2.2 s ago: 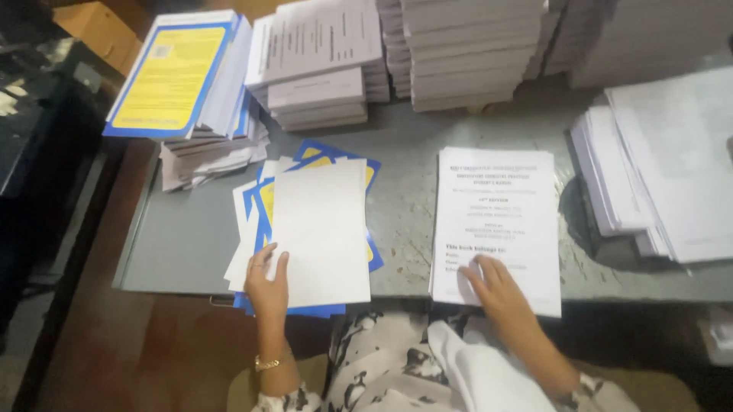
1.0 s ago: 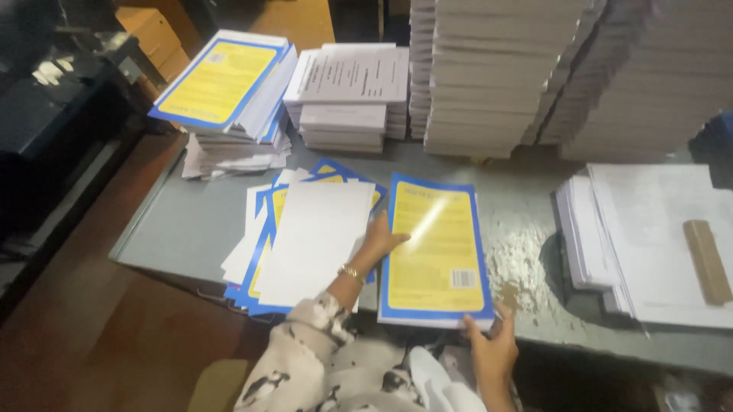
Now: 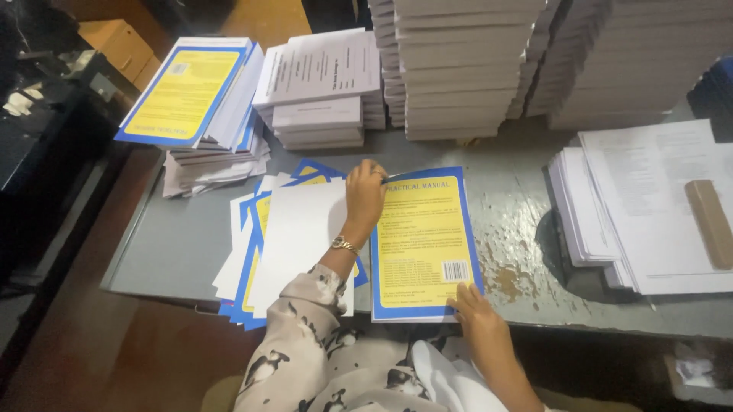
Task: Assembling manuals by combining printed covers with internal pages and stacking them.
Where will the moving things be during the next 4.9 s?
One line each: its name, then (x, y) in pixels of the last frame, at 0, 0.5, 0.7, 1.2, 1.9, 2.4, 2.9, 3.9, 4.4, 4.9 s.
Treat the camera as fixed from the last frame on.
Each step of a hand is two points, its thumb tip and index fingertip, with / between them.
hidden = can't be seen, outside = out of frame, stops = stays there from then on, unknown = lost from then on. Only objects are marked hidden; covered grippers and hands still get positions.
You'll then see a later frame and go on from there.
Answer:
white manual page block: (424, 247) (424, 247) (424, 247) (424, 247) (424, 247) (424, 247) (424, 247) (426, 249) (465, 266) (464, 279)
blue and yellow back cover: (424, 244) (445, 216) (497, 222) (511, 214) (553, 244) (575, 269) (666, 305) (312, 252) (299, 244) (299, 244)
left hand: (384, 183)/(385, 175) (413, 222)/(430, 232) (457, 228)/(454, 206) (467, 223)/(465, 207) (465, 219)/(462, 193) (464, 217)/(461, 192) (467, 217)/(463, 193) (278, 255)/(254, 243) (339, 243)/(346, 233) (398, 270)/(391, 263)
right hand: (456, 321)/(451, 299) (472, 306)/(473, 281) (496, 295)/(496, 325) (540, 247)/(592, 183) (590, 253)/(607, 271) (607, 292)/(626, 324) (720, 352)/(710, 353) (454, 322)/(416, 295) (534, 278)/(528, 267) (533, 277)/(535, 274)

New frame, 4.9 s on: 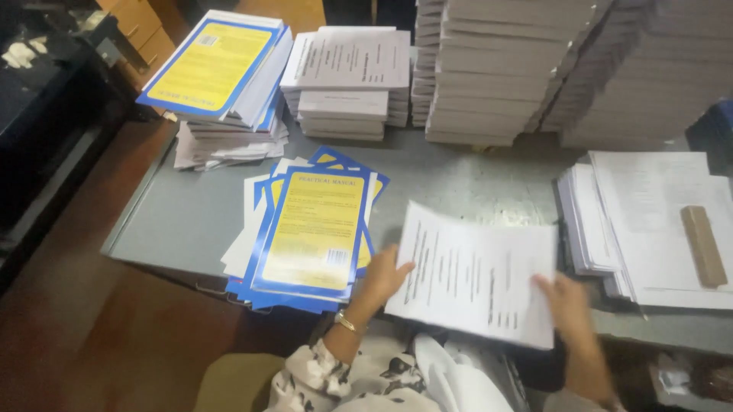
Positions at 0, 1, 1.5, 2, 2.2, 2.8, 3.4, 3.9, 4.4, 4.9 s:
white manual page block: (476, 275) (510, 264) (448, 267) (366, 204) (353, 89) (364, 59) (354, 61) stops
white manual page block: (214, 69) (214, 69) (214, 69) (214, 69) (214, 69) (214, 69) (214, 69) (214, 55) (201, 58) (194, 57)
blue and yellow back cover: (211, 65) (211, 65) (211, 65) (211, 65) (211, 65) (211, 65) (211, 65) (208, 53) (194, 56) (188, 56)
left hand: (412, 261)/(403, 254) (418, 245)/(410, 242) (376, 268)/(382, 247) (263, 208)/(264, 193) (296, 219)/(304, 201) (305, 227)/(297, 197) (307, 227)/(298, 201) (317, 235)/(307, 203) stops

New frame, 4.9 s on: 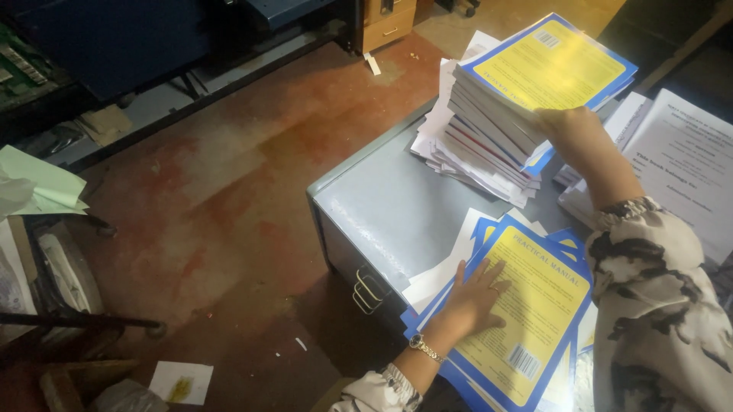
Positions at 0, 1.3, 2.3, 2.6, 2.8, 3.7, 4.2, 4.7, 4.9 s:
white manual page block: (547, 74) (691, 326) outside outside outside outside outside outside outside
colorful front cover with white reverse: hidden (704, 350) outside outside outside outside outside outside outside
left hand: (504, 325)/(511, 281) (571, 359)/(505, 242) outside outside outside outside outside outside outside
right hand: (533, 121)/(533, 106) outside outside outside outside outside outside outside outside

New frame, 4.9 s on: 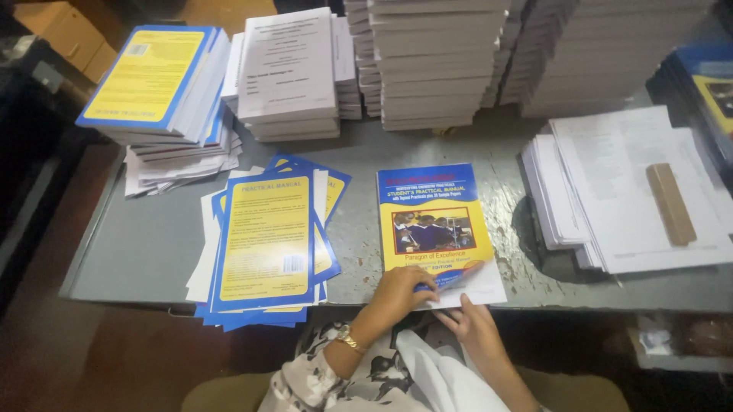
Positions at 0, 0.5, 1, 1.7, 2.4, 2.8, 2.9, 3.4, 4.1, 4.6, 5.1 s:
white manual page block: (438, 235) (441, 235) (441, 235) (441, 235) (441, 235) (441, 235) (441, 235) (440, 235) (425, 198) (409, 242) (410, 240)
blue and yellow back cover: hidden hidden hidden hidden hidden hidden hidden hidden (419, 199) (408, 239) (410, 239)
colorful front cover with white reverse: (435, 231) (424, 222) (371, 226) (334, 235) (338, 268) (266, 299) (256, 281) (282, 241) (275, 243) stops
left hand: (438, 298)/(436, 288) (410, 287)/(402, 290) (376, 292)/(351, 286) (306, 243)/(295, 253) (300, 287)/(297, 302) (232, 323)/(231, 346) (223, 309)/(222, 335) (268, 287)/(265, 282) (388, 235)/(359, 219) (373, 223)/(361, 214) (373, 195)/(365, 174)
right hand: (463, 296)/(454, 281) (492, 253)/(488, 249) (397, 181)/(399, 169) (385, 188)/(380, 174) (385, 187)/(379, 173) (383, 190)/(378, 170) (384, 193)/(385, 163) (446, 305)/(402, 281) (485, 271)/(520, 239) (436, 314)/(431, 289) (435, 316)/(431, 291)

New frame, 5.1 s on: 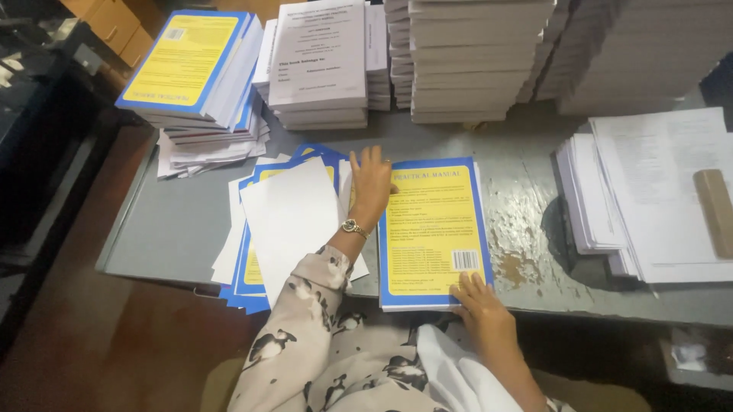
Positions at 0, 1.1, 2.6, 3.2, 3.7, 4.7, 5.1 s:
white manual page block: (433, 236) (433, 236) hidden (437, 223) (461, 274) (478, 234) (470, 227)
blue and yellow back cover: (433, 233) (558, 214) (432, 225) (306, 233) (300, 228) stops
left hand: (397, 187)/(390, 166) (474, 206)/(477, 183) (396, 265)/(392, 234) (273, 248)/(258, 241) (379, 259)/(392, 246) (403, 230)/(392, 206) (391, 216)/(383, 207)
right hand: (455, 313)/(451, 287) (589, 252)/(634, 234) (413, 336)/(394, 308) (448, 277)/(435, 264) (536, 258)/(530, 261) (530, 242)/(568, 210) (535, 234)/(551, 223)

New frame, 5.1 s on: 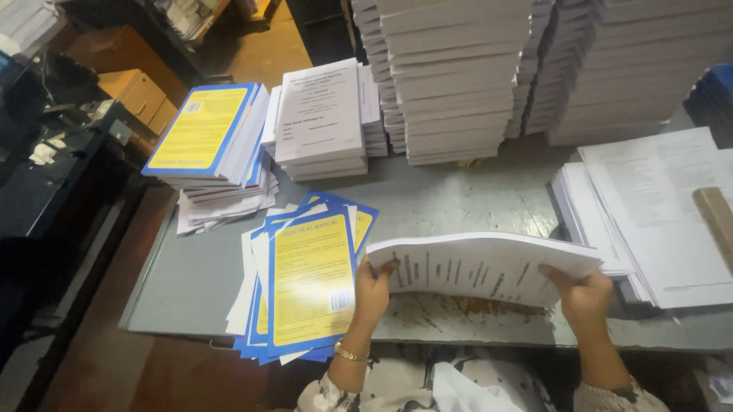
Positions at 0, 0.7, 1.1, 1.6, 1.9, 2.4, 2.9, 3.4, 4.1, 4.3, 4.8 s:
white manual page block: (479, 265) (483, 262) (478, 253) (483, 256) (488, 255) (454, 289) (360, 261) (284, 224) (326, 80) (320, 89) (294, 102)
left hand: (396, 262)/(389, 252) (402, 265)/(393, 253) (411, 260)/(391, 242) (402, 255)/(395, 240) (398, 265)/(399, 241) (370, 282)/(376, 259) (296, 288)/(296, 267) (217, 270)/(229, 257) (207, 256)/(231, 245) stops
right hand: (543, 270)/(559, 258) (542, 259)/(564, 252) (535, 266)/(557, 242) (540, 259)/(558, 247) (545, 262)/(558, 249) (535, 280)/(526, 261) (425, 286)/(420, 268) (300, 249)/(318, 228) (338, 100)/(352, 97) (331, 106)/(347, 104) (282, 122)/(288, 96)

